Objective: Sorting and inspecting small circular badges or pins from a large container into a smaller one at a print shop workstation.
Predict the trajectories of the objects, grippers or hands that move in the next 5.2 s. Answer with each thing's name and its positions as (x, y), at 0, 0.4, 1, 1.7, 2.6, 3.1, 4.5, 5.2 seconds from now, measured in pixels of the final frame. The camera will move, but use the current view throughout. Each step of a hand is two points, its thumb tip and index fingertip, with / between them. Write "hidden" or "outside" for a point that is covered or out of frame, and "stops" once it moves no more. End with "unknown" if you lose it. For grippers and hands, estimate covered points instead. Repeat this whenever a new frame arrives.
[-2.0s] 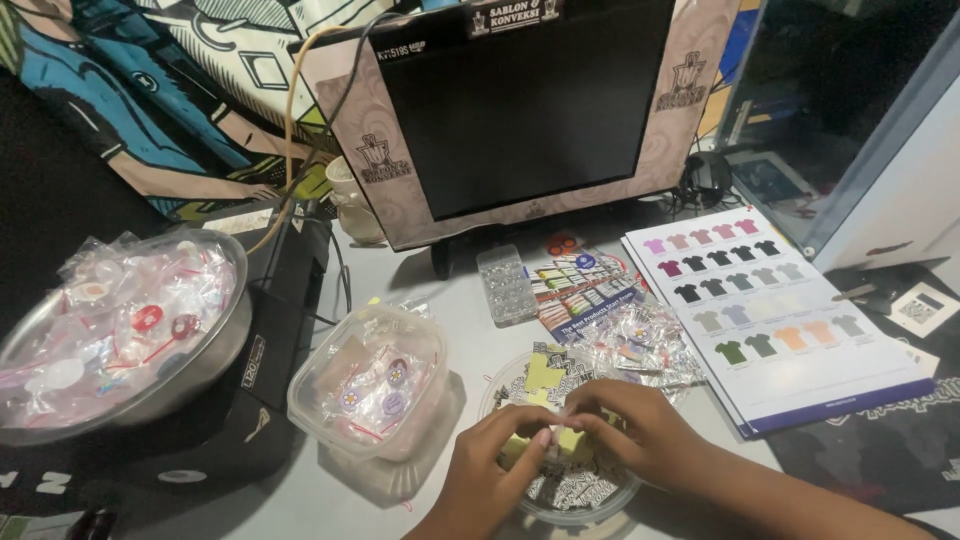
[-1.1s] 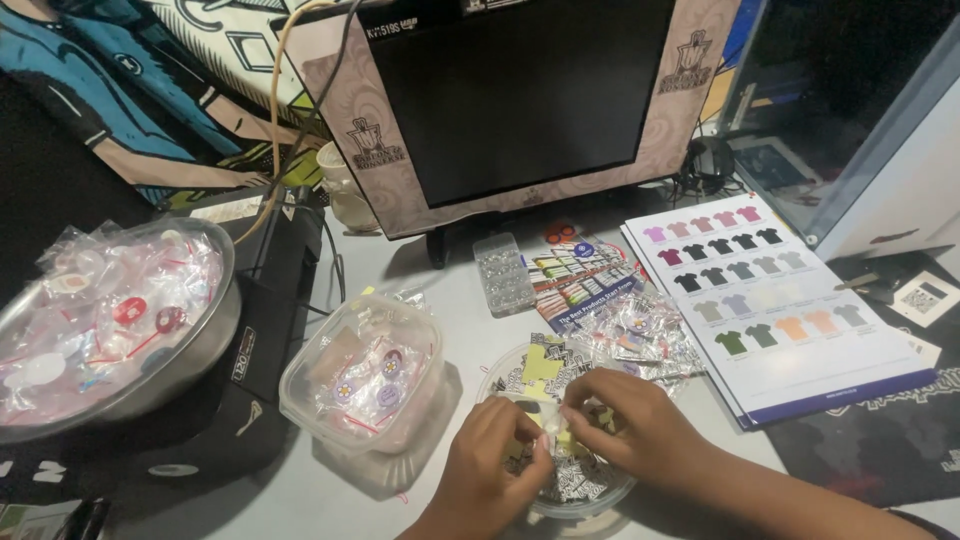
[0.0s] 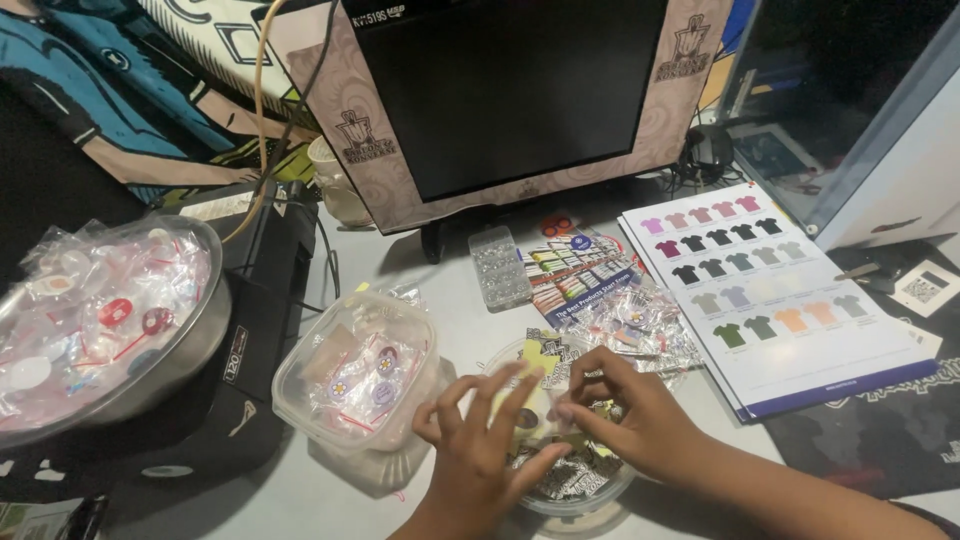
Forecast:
black-and-white logo sticker: hidden hidden hidden hidden hidden (569, 384) (559, 387) (562, 408)
left hand: (567, 444)/(535, 376) (550, 432)/(532, 386) (550, 446)/(540, 399) (548, 429)/(529, 387) (550, 428)/(532, 391) (551, 430)/(532, 392) (550, 429)/(531, 384) (558, 434)/(541, 391)
right hand: (562, 414)/(568, 395) (561, 427)/(554, 408) (554, 444)/(540, 410) (578, 372)/(571, 346) (569, 399)/(581, 407) (574, 388)/(582, 382) (569, 389)/(567, 381) (564, 408)/(562, 399)

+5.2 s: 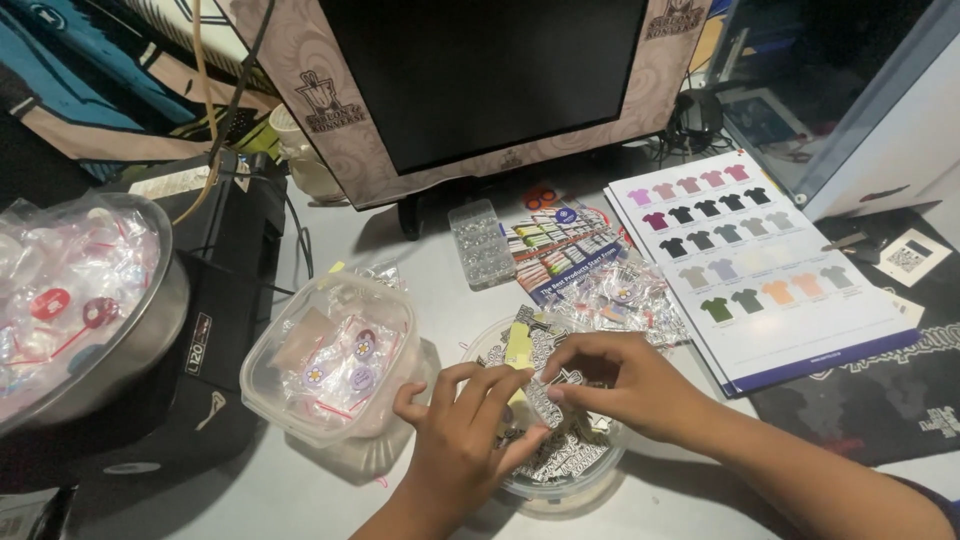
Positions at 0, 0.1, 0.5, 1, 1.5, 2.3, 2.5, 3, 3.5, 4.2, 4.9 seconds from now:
clear zip bag with purple badge: (528, 407) (528, 406) (540, 415) (547, 421) (545, 423) (508, 399) (510, 400) (513, 399) (514, 402) (523, 401) (533, 410)
black-and-white logo sticker: (545, 393) (543, 393) (546, 406) (550, 421) (546, 423) hidden hidden hidden hidden hidden hidden
black-and-white logo sticker: hidden hidden hidden hidden hidden hidden hidden hidden (559, 358) (556, 390) (554, 394)
left hand: (541, 419)/(522, 376) (541, 420)/(525, 375) (557, 428)/(534, 387) (565, 433)/(544, 392) (562, 437)/(544, 397) (536, 413)/(511, 366) (539, 415)/(516, 369) (541, 416)/(518, 371) (542, 417)/(519, 374) (542, 417)/(523, 375) (553, 424)/(530, 374)
right hand: (547, 393)/(545, 383) (546, 397)/(546, 381) (547, 411)/(530, 374) (553, 419)/(565, 404) (561, 410)/(561, 408) (553, 378)/(549, 333) (557, 373)/(562, 355) (552, 366)/(536, 317) (557, 360)/(557, 353) (565, 388)/(560, 386) (547, 390)/(559, 387)

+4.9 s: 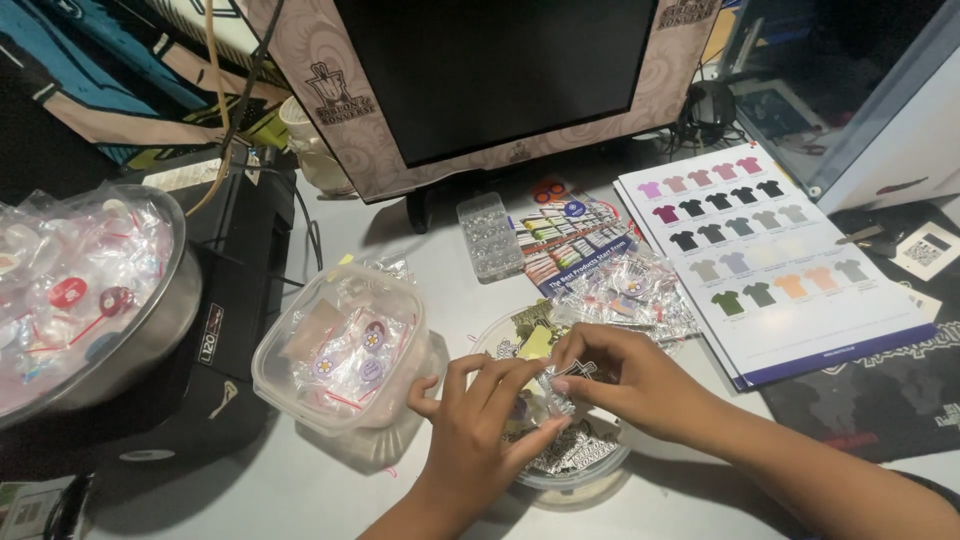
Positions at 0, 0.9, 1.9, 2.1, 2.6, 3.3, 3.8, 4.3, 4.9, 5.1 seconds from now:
clear zip bag with purple badge: (542, 401) (550, 402) (543, 399) (539, 393) (539, 392) (523, 391) (517, 385) stops
left hand: (561, 415)/(539, 366) (576, 425)/(553, 374) (530, 392)/(525, 389) (517, 380)/(514, 375) (534, 394)/(522, 379) (540, 405)/(510, 327) (542, 408)/(519, 355) (539, 405)/(520, 345) (538, 407)/(523, 354) (536, 404)/(523, 354)
right hand: (555, 382)/(568, 378) (546, 405)/(569, 398) (547, 399)/(563, 389) (559, 381)/(546, 380) (549, 392)/(563, 392) (558, 382)/(547, 366) (553, 372)/(548, 364) (565, 378)/(573, 362) (564, 360)/(558, 351) (567, 358)/(559, 350)

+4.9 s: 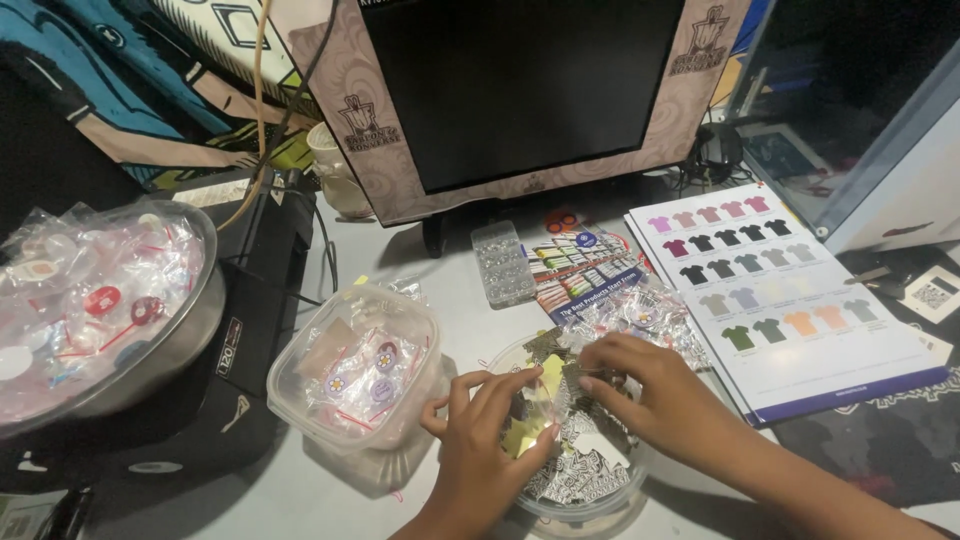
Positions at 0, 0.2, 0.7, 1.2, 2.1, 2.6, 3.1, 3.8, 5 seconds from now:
clear zip bag with purple badge: (533, 408) (536, 404) (569, 417) (569, 430) (563, 429) (562, 425) (560, 428) (564, 430) (552, 418)
black-and-white logo sticker: (576, 376) (577, 378) (581, 398) (582, 409) (579, 402) (572, 411) (565, 420) (568, 424) hidden
left hand: (554, 432)/(540, 378) (552, 429)/(541, 377) (570, 441)/(568, 388) (580, 442)/(571, 400) (573, 438)/(570, 394) (570, 439)/(572, 390) (580, 443)/(564, 392) (585, 441)/(572, 395) (540, 414)/(542, 376)
right hand: (581, 385)/(575, 376) (585, 383)/(575, 376) (573, 415)/(574, 409) (576, 413)/(568, 410) (567, 407)/(586, 418) (563, 402)/(571, 417) (563, 408)/(605, 418) (576, 414)/(571, 414) (571, 413)/(573, 413)

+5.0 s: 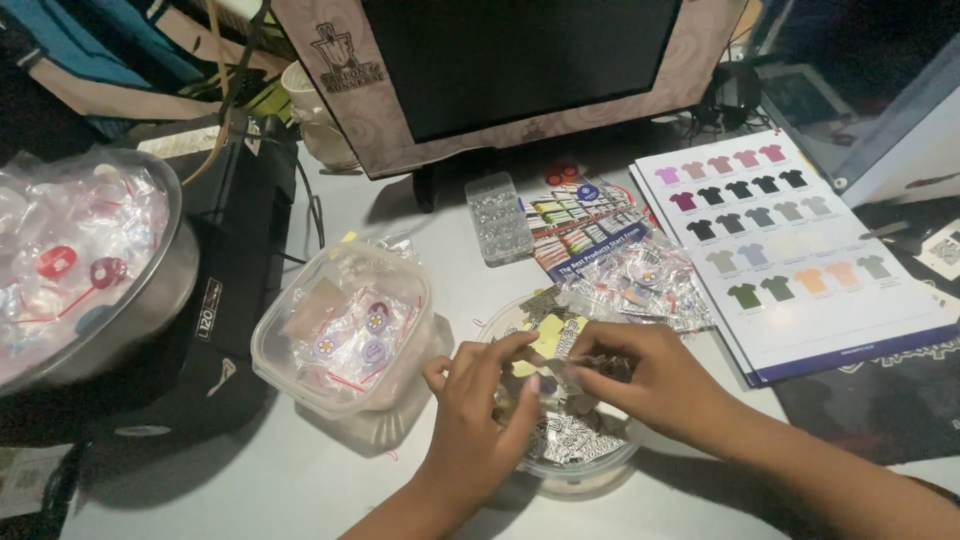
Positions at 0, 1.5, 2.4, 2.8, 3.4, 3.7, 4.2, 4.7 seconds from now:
clear zip bag with purple badge: (546, 384) (546, 370) (556, 377) (562, 390) (552, 372) (553, 365) stops
left hand: (533, 381)/(536, 341) (533, 373)/(533, 348) (545, 386)/(539, 367) (552, 392)/(547, 368) (538, 375)/(529, 361) (535, 374)/(528, 354) (538, 376)/(526, 357) (542, 382)/(530, 365)
right hand: (566, 379)/(568, 378) (575, 367)/(573, 360) (566, 379)/(568, 372) (569, 382)/(582, 381) (576, 365)/(576, 378) (577, 358)/(578, 360) (582, 347)/(574, 341) (581, 362)/(586, 365)

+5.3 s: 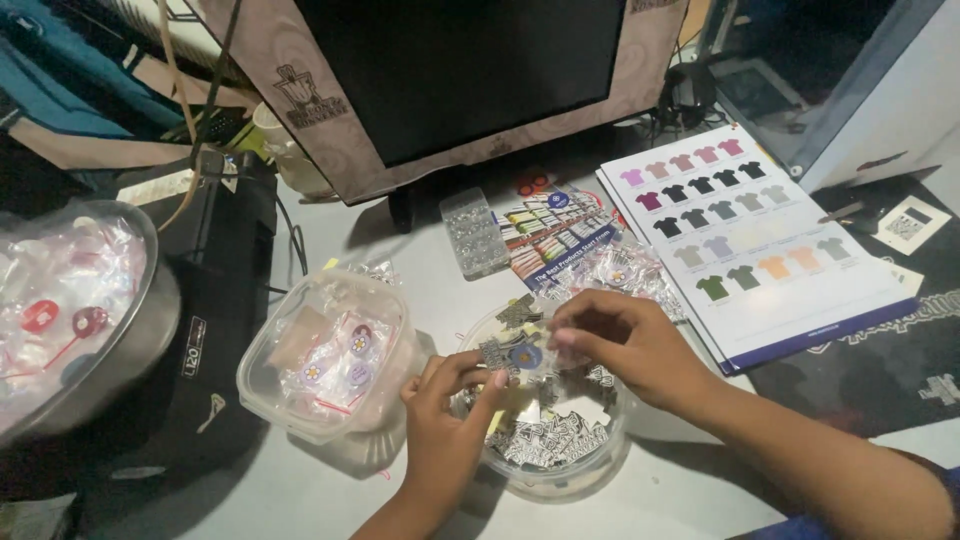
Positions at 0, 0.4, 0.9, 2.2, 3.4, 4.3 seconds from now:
clear zip bag with purple badge: (525, 355) (626, 268) (601, 285) hidden hidden hidden
clear zip bag with round badge: hidden hidden hidden (319, 322) (498, 347) (496, 344)
left hand: (506, 379)/(490, 361) (493, 388)/(488, 363) (463, 408)/(450, 396) (358, 354)/(310, 315) (500, 348)/(492, 322) (528, 361)/(499, 308)
right hand: (556, 339)/(552, 334) (623, 241)/(616, 246) (608, 267)/(616, 237) (592, 292)/(585, 285) (517, 345)/(531, 334) (518, 336)/(516, 335)

